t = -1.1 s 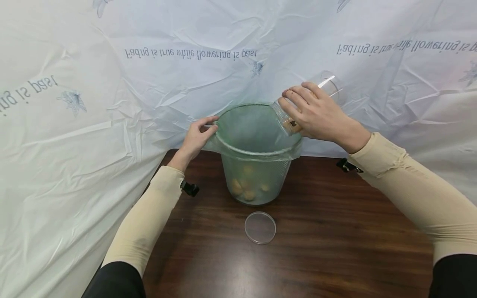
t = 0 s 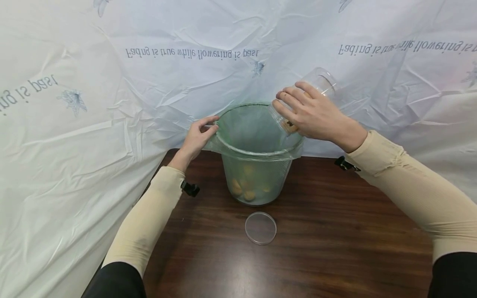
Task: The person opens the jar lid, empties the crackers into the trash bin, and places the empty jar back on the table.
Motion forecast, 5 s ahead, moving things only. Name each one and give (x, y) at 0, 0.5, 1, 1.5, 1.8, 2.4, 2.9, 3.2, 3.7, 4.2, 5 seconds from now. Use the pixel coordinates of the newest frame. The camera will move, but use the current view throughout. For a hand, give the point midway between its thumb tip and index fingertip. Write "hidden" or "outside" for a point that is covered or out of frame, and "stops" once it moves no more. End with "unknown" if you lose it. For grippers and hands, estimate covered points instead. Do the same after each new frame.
clear plastic jar: (304, 101) (301, 102) (299, 104) (297, 104) (295, 105) (293, 104) (295, 101) (296, 101) (298, 99) (302, 98) (308, 94)
bunch of golden crackers: (291, 127) (290, 127) (297, 113) (302, 103) (304, 99) (304, 95) (251, 185) stops
right hand: (282, 106) (280, 106) (277, 109) (273, 112) (273, 112) (271, 112) (273, 110) (273, 111) (275, 108) (277, 105) (292, 97)

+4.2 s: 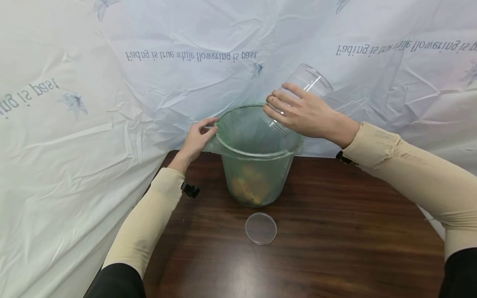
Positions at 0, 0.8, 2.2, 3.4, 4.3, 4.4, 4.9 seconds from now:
clear plastic jar: (299, 99) (305, 94) (322, 91) (332, 93) (339, 90) stops
right hand: (274, 105) (289, 98) (310, 95) (322, 93) (332, 89) stops

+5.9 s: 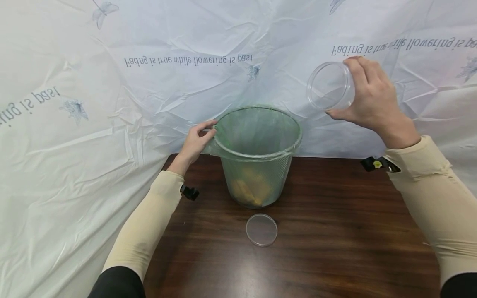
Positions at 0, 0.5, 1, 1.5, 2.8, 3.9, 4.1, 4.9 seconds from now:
clear plastic jar: (342, 89) (344, 89) (344, 92) (347, 96) (353, 107) (355, 116) (356, 118) (354, 125)
right hand: (341, 87) (345, 88) (346, 90) (351, 94) (356, 104) (358, 109) (357, 111) (357, 117)

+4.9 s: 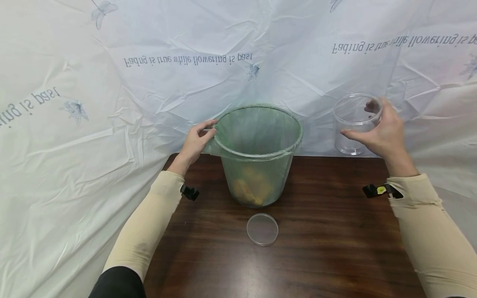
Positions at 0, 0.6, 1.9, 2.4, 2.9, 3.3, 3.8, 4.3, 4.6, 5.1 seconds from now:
clear plastic jar: (356, 124) (355, 127) (355, 131) (355, 133) (354, 136) (353, 138) (352, 139) (350, 143) (349, 143) (347, 146)
right hand: (358, 115) (359, 118) (359, 122) (361, 124) (360, 127) (359, 129) (359, 131) (357, 134) (356, 135) (353, 138)

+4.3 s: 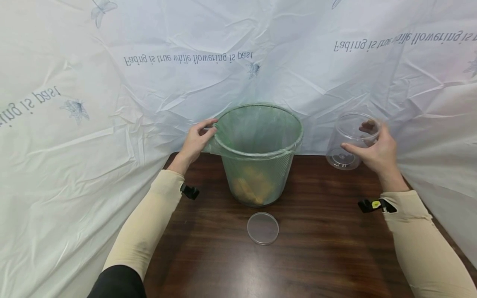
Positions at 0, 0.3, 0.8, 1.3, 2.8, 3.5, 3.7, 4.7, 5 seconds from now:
clear plastic jar: (352, 142) (351, 142) (348, 145) (347, 147) (345, 152) (344, 155) (344, 155) (343, 159) (342, 161)
right hand: (359, 133) (357, 134) (355, 137) (353, 139) (352, 143) (352, 146) (352, 146) (351, 151) (349, 153)

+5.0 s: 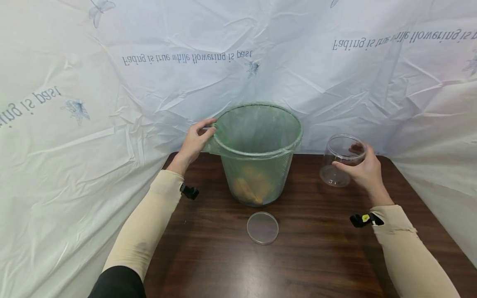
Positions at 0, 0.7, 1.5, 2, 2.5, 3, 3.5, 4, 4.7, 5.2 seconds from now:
clear plastic jar: (342, 161) (341, 165) (341, 170) (342, 172) (340, 173) (338, 173) (338, 173) (337, 177) (338, 179) (339, 180)
right hand: (349, 152) (349, 157) (348, 162) (348, 166) (348, 166) (346, 165) (346, 166) (345, 168) (345, 170) (347, 173)

